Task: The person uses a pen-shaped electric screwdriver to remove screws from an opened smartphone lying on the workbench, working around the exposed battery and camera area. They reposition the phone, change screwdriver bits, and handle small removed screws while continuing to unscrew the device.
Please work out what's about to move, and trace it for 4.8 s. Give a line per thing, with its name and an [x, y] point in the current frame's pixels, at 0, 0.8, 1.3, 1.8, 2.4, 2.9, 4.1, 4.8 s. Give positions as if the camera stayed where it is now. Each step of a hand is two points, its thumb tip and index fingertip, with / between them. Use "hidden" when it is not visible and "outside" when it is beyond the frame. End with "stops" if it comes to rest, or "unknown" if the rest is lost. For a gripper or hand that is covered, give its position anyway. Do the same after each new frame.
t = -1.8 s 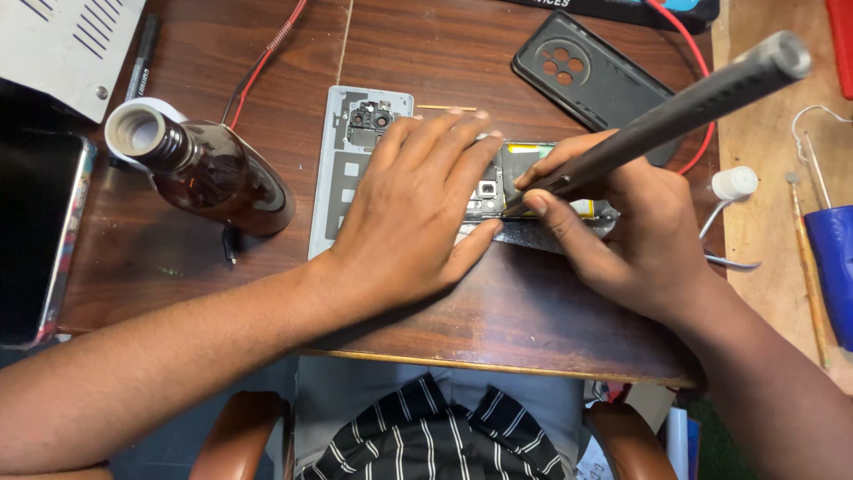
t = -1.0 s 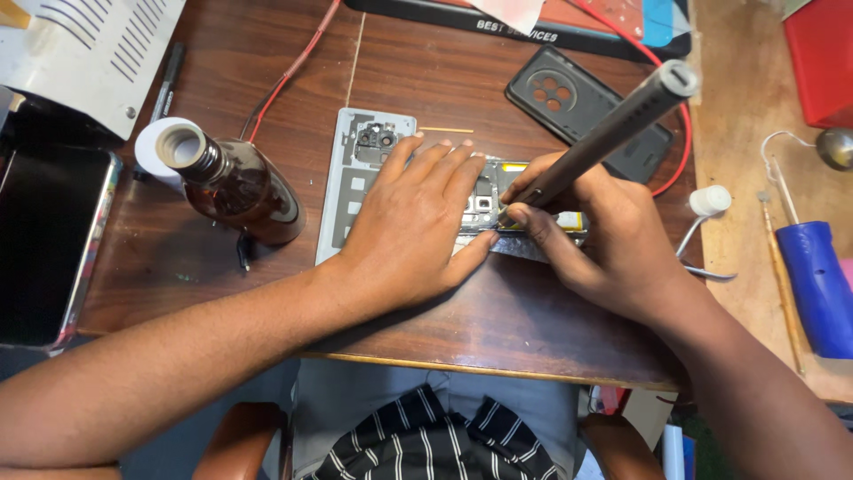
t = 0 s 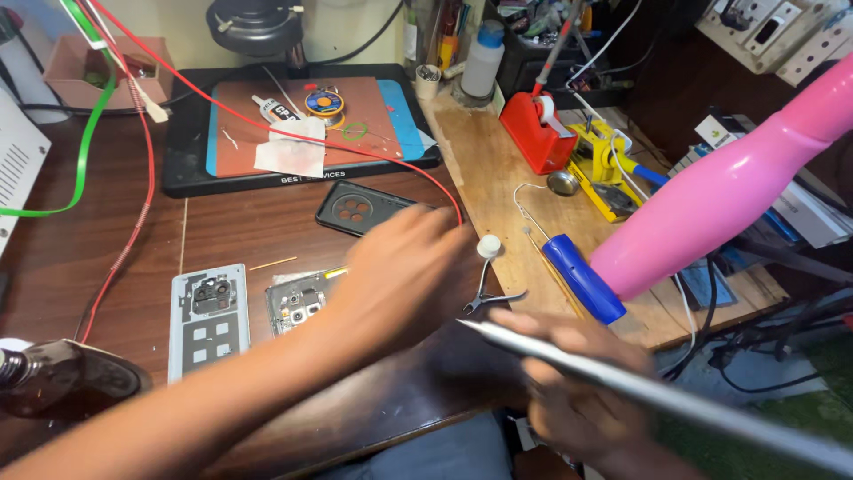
gray pen-shaped electric screwdriver: [660, 396] [651, 407] [589, 394] [502, 343] [501, 346] [458, 370] [461, 367] [447, 371]
small black magnetizer block: hidden hidden [428, 346] [362, 396] [361, 396] [354, 385] [364, 388] [366, 387]
left hand: [461, 274]/[450, 259] [621, 184]/[629, 176] [446, 355]/[448, 349] [331, 415]/[335, 364] [335, 406]/[329, 361] [325, 402]/[324, 367] [327, 408]/[328, 368] [323, 412]/[325, 375]
right hand: [534, 365]/[562, 332] [660, 379]/[699, 368] [563, 384]/[589, 369] [453, 347]/[467, 337] [445, 354]/[461, 338] [388, 389]/[395, 359] [396, 387]/[401, 362] [381, 390]/[383, 362]

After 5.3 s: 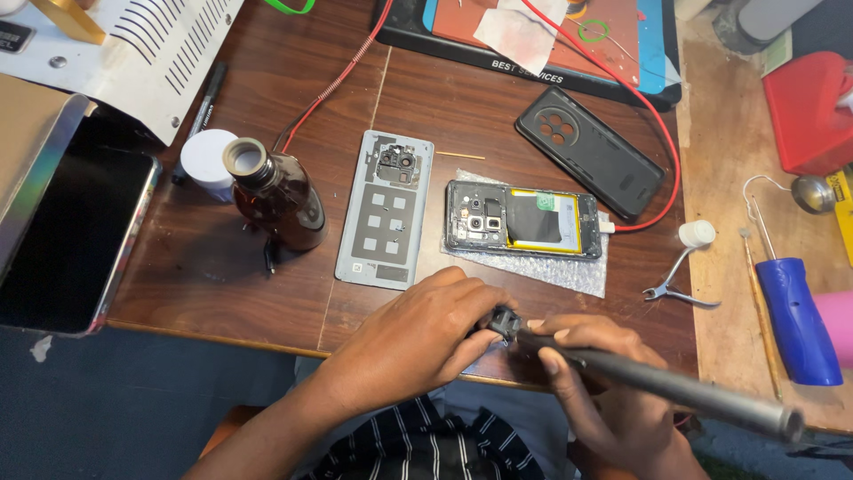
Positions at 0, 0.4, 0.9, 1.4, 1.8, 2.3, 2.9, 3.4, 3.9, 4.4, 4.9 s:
gray pen-shaped electric screwdriver: [650, 379] [651, 378] [658, 367] [659, 371] [656, 373] outside [748, 317] [490, 254] [581, 232] [647, 247] [663, 250]
small black magnetizer block: [504, 321] [505, 323] [508, 322] [508, 324] [507, 324] [628, 248] [769, 158] stops
left hand: [492, 344]/[505, 306] [493, 346]/[506, 306] [493, 345]/[506, 307] [494, 348]/[507, 308] [498, 346]/[511, 309] [701, 280]/[699, 271] [491, 295]/[482, 288] [352, 307]/[346, 284] [422, 265]/[417, 224] [516, 262]/[514, 242] [513, 256]/[514, 240]
right hand: [549, 352]/[570, 332] [552, 346]/[574, 325] [556, 343]/[578, 319] [555, 345]/[578, 324] [559, 351]/[579, 328] outside [691, 296]/[713, 282] [414, 259]/[418, 235] [529, 237]/[529, 219] [604, 248]/[596, 231] [592, 250]/[591, 233]

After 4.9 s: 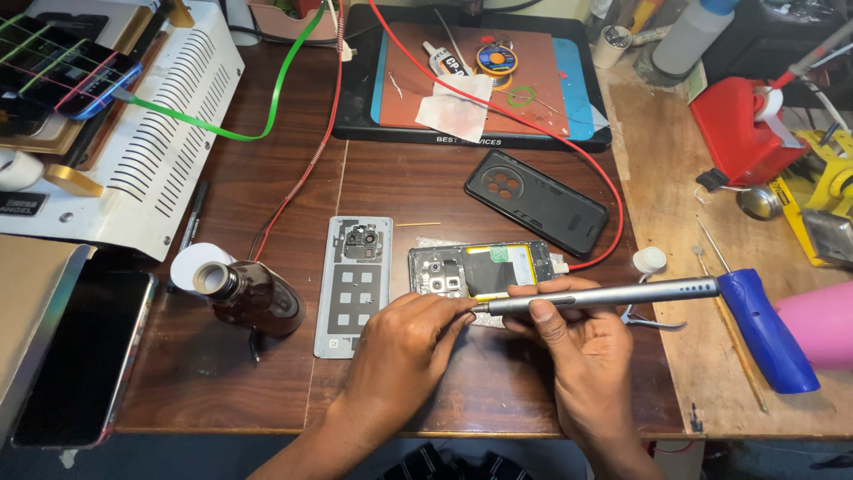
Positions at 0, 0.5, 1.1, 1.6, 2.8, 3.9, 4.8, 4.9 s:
gray pen-shaped electric screwdriver: [602, 296] [608, 302] [601, 315] [596, 318] [509, 260] [464, 250] [533, 207] [554, 194]
left hand: [468, 322]/[468, 306] [468, 323]/[468, 308] [462, 323]/[456, 311] [463, 326]/[457, 314] [418, 323]/[397, 261] [420, 323]/[399, 263] [377, 302]/[371, 261] [357, 296]/[363, 262]
right hand: [541, 304]/[540, 287] [540, 309]/[542, 290] [528, 321]/[536, 298] [520, 324]/[530, 303] [448, 298]/[449, 270] [430, 302]/[422, 284] [470, 255]/[470, 233] [489, 237]/[491, 215]

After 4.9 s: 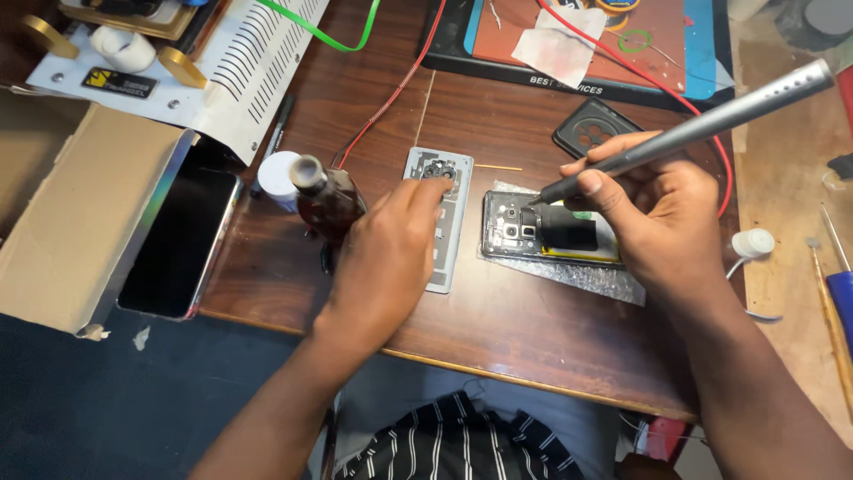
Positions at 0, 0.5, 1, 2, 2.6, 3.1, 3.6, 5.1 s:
gray pen-shaped electric screwdriver: [673, 139] [687, 140] [665, 144] [681, 152] [684, 156] [676, 154] [608, 101] [560, 114]
left hand: [434, 222]/[445, 188] [420, 243]/[428, 236] [432, 230]/[435, 222] [495, 217]/[480, 197] [498, 220]/[483, 205] [500, 223]/[484, 184] [510, 263]/[475, 170] [505, 259]/[474, 171]
right hand: [585, 180]/[590, 156] [598, 182]/[604, 158] [585, 186]/[586, 166] [596, 181]/[598, 163] [597, 185]/[601, 162] [581, 187]/[591, 164] [545, 136]/[549, 136] [513, 172]/[517, 147]

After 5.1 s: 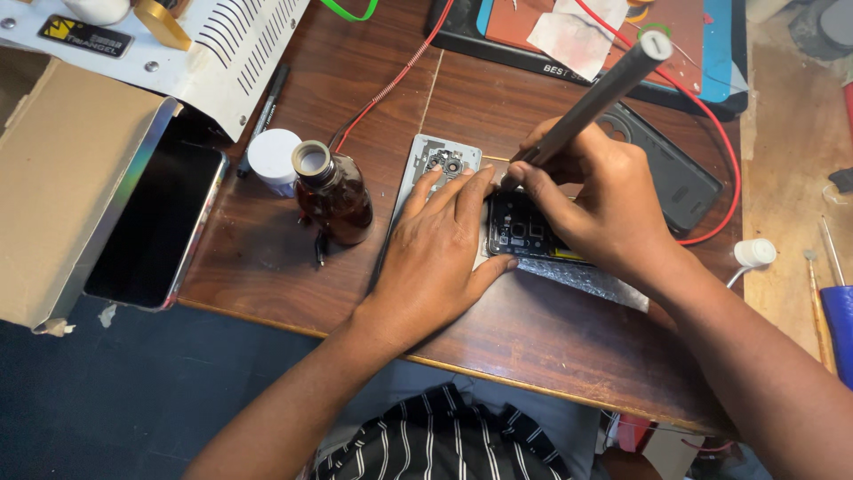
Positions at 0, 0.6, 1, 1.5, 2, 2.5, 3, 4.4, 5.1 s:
gray pen-shaped electric screwdriver: [584, 112] [562, 120] [567, 114] [563, 114] [599, 116] [757, 157] [761, 161] [731, 172] [734, 178]
left hand: [511, 262]/[485, 167] [509, 264]/[484, 169] [511, 266]/[486, 169] [512, 265]/[486, 168] [507, 260]/[485, 170] [431, 232]/[424, 233] [451, 239]/[439, 232] [552, 249]/[538, 242] [540, 251]/[545, 231]
right hand: [527, 171]/[534, 145] [523, 178]/[521, 156] [523, 176]/[523, 157] [521, 176]/[523, 158] [538, 172]/[544, 151] [685, 163]/[701, 148] [690, 164]/[697, 153] [644, 204]/[642, 184] [645, 210]/[644, 194]

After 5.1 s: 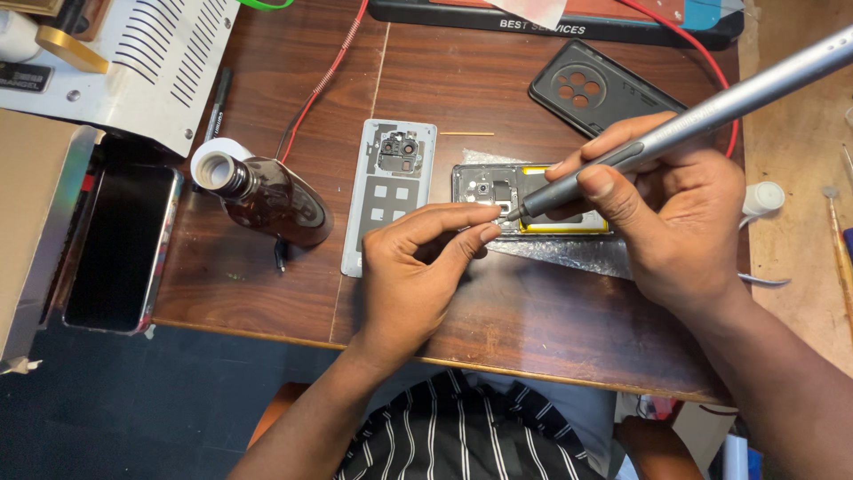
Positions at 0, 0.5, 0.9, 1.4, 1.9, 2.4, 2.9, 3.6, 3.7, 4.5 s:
gray pen-shaped electric screwdriver: [686, 125] [687, 131] [684, 142] [633, 129] [584, 101] [558, 91] [553, 104] [656, 85] [660, 87] [645, 120]
left hand: [491, 232]/[495, 210] [493, 232]/[496, 213] [506, 244]/[485, 189] [436, 239]/[423, 199] [402, 234]/[395, 194] [377, 234]/[381, 220] [387, 229]/[370, 224] [372, 222]/[374, 222] [380, 217]/[373, 221] [445, 216]/[431, 189]
right hand: [591, 176]/[591, 156] [583, 185]/[590, 156] [573, 185]/[590, 156] [530, 180]/[538, 150] [500, 172]/[505, 144] [495, 174]/[501, 153] [494, 179]/[498, 160] [546, 144]/[558, 120] [545, 144]/[560, 117] [561, 159]/[573, 126]

